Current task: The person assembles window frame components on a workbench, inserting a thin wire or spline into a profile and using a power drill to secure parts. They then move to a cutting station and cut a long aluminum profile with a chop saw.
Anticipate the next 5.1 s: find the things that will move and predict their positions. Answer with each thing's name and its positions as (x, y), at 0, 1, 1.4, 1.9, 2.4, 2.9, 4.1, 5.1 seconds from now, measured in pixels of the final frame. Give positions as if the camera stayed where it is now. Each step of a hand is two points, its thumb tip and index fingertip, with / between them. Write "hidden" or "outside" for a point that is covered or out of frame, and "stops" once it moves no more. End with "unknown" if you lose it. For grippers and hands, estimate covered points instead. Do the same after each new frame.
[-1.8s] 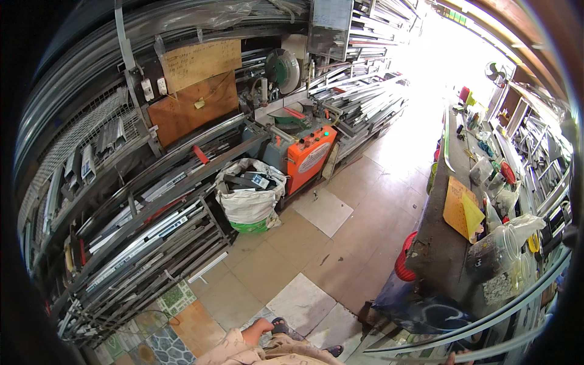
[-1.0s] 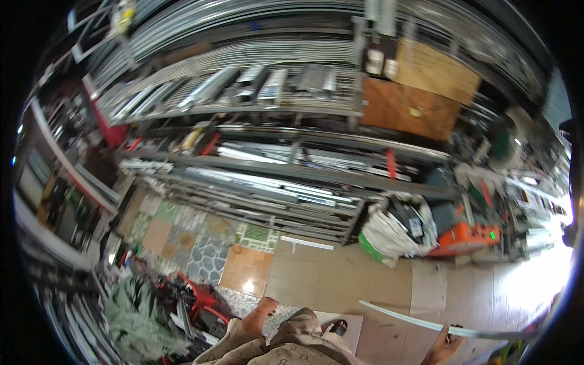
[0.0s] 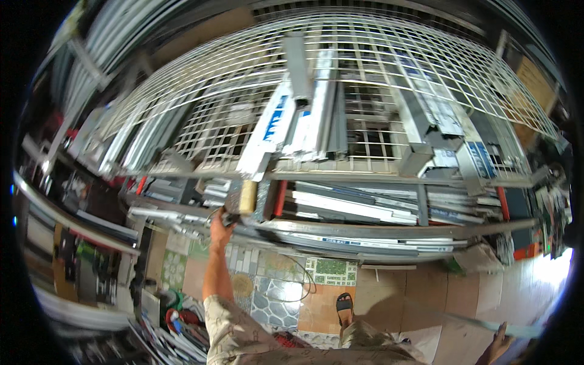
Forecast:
long aluminum profile: (506, 329) (535, 328) hidden hidden hidden hidden hidden (570, 203)
sliding metal stop with wooden block: (248, 197) (389, 194) (487, 194) (533, 195) (541, 196) stops
left hand: (234, 226)/(220, 209) (353, 213)/(337, 218) (467, 210)/(450, 211) (520, 212)/(509, 213) (524, 218)/(517, 215) (520, 229)/(521, 220) (511, 256)/(510, 241) (547, 221)/(546, 211)
right hand: (506, 324)/(512, 321) (519, 321)/(522, 324) unknown

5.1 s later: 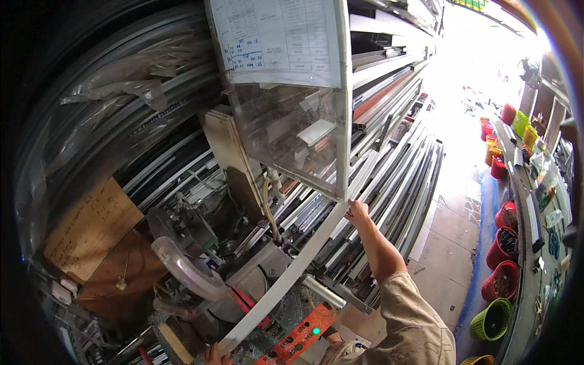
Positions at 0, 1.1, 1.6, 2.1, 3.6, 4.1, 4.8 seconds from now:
long aluminum profile: (332, 221) (283, 251) (274, 261) (273, 256) (279, 250) (274, 255) (274, 255)
left hand: (226, 355)/(213, 344) (231, 323)/(213, 311) (227, 330)/(206, 318) (215, 334)/(204, 316) (203, 331)/(197, 319) outside/(191, 355) unknown
right hand: (349, 199)/(348, 200) (285, 270)/(281, 253) (275, 281)/(272, 262) (290, 319)/(291, 315) (298, 339)/(305, 336) (294, 347)/(299, 339) outside/(310, 364)

